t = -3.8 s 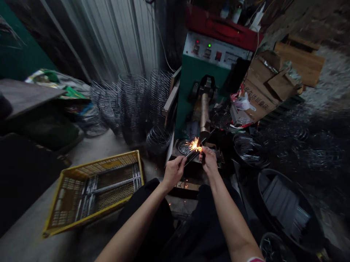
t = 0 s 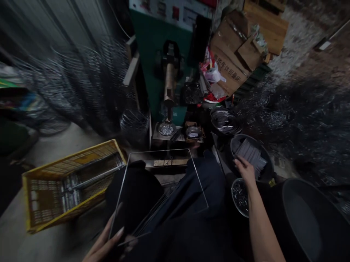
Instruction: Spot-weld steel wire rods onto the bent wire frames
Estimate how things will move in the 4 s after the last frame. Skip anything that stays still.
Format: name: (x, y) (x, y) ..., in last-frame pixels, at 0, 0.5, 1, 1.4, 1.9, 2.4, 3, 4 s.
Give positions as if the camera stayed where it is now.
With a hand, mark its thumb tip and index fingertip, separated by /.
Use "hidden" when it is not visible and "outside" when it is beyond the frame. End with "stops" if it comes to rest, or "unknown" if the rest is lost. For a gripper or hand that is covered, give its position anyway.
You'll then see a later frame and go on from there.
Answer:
rectangular wire frame: hidden (162, 173) (170, 168) (168, 167) (167, 168) (172, 166) (171, 162) (174, 160)
straight steel rod: hidden (190, 169) (189, 165) (188, 162) (186, 162) (181, 160) (171, 162) (174, 159)
right hand: (236, 160)/(236, 156) (193, 199)/(187, 182) (194, 196)/(186, 181) (192, 191)/(186, 177) (189, 192)/(183, 178) (185, 189)/(180, 175) (179, 200)/(170, 186) (184, 198)/(173, 185)

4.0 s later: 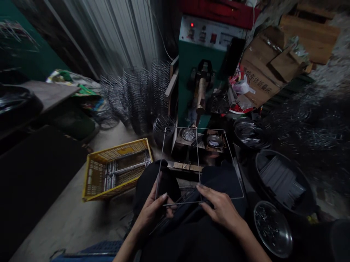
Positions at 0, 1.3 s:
rectangular wire frame: (198, 164) (193, 112)
straight steel rod: (199, 163) (192, 110)
left hand: (168, 194)/(159, 178) (173, 128)/(167, 119)
right hand: (205, 203)/(196, 187) (201, 130)/(202, 124)

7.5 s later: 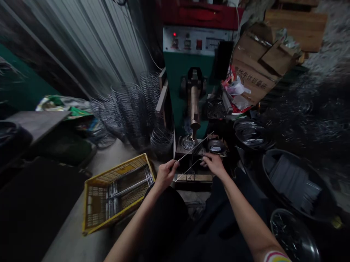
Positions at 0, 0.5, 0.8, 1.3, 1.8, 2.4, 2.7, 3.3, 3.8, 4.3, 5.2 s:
rectangular wire frame: (193, 153) (194, 149) (193, 148) (193, 144) (192, 144) (192, 144) (191, 143) (193, 142) (196, 139) (192, 150) hidden
left hand: (178, 163)/(178, 168) (180, 163)/(181, 166) (181, 162)/(182, 165) (181, 160)/(182, 164) (180, 160)/(181, 164) (179, 160)/(180, 165) (179, 160)/(181, 165) (181, 158)/(182, 164) (184, 153)/(185, 159) (181, 162)/(181, 167) unknown
right hand: (203, 157)/(201, 156) (196, 149)/(196, 152) (196, 148)/(197, 152) (196, 145)/(198, 149) (194, 145)/(196, 148) (193, 145)/(196, 149) (193, 145)/(196, 148) (195, 143)/(197, 146) (198, 139)/(200, 143) (196, 177)/(199, 180) (210, 192)/(210, 191)

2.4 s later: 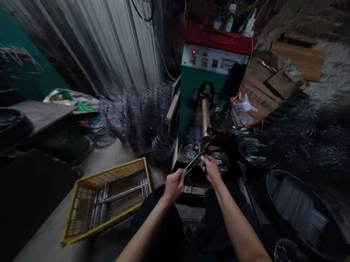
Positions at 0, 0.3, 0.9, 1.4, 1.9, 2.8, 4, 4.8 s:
rectangular wire frame: (199, 156) (199, 155) (200, 154) (204, 151) (200, 162) hidden (122, 203) (117, 198)
left hand: (185, 172)/(185, 177) (185, 171)/(186, 177) (188, 170)/(187, 176) (191, 165)/(191, 171) (187, 174)/(185, 179) unknown
right hand: (201, 157)/(203, 161) (201, 156)/(202, 160) (203, 155)/(204, 159) (206, 151)/(207, 156) (201, 192)/(203, 196) (213, 210)/(212, 209) (249, 199)/(253, 203) (236, 192)/(241, 195)

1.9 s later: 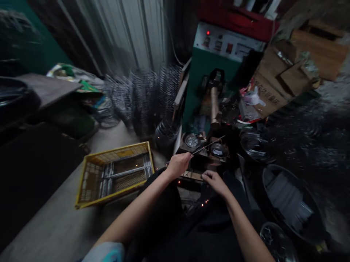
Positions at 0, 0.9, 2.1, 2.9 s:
rectangular wire frame: (204, 148) hidden (128, 179) (123, 173)
right hand: (203, 174)/(204, 179) (212, 192)/(211, 191) (245, 186)/(248, 190) (234, 179)/(238, 182)

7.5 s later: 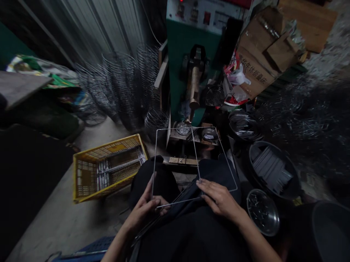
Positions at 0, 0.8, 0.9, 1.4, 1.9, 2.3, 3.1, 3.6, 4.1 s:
rectangular wire frame: (192, 162) (192, 161) (192, 161) (193, 161) (194, 160) (194, 158) (188, 113) (185, 105) (185, 103)
straight steel rod: (197, 158) (208, 162) (199, 159) (195, 161) (195, 158) (195, 157) (188, 113) (184, 103) (185, 101)
left hand: (161, 198)/(155, 177) (161, 198)/(155, 177) (161, 199)/(154, 177) (161, 204)/(153, 179) (161, 201)/(155, 177) (160, 198)/(157, 175) (165, 137)/(158, 123) (163, 124)/(157, 112) (163, 123)/(157, 111)
right hand: (204, 196)/(196, 184) (208, 190)/(201, 177) (205, 194)/(197, 182) (202, 203)/(192, 190) (203, 202)/(193, 188) (203, 199)/(194, 186) (196, 136)/(196, 125) (195, 122)/(195, 114) (194, 121)/(195, 114)

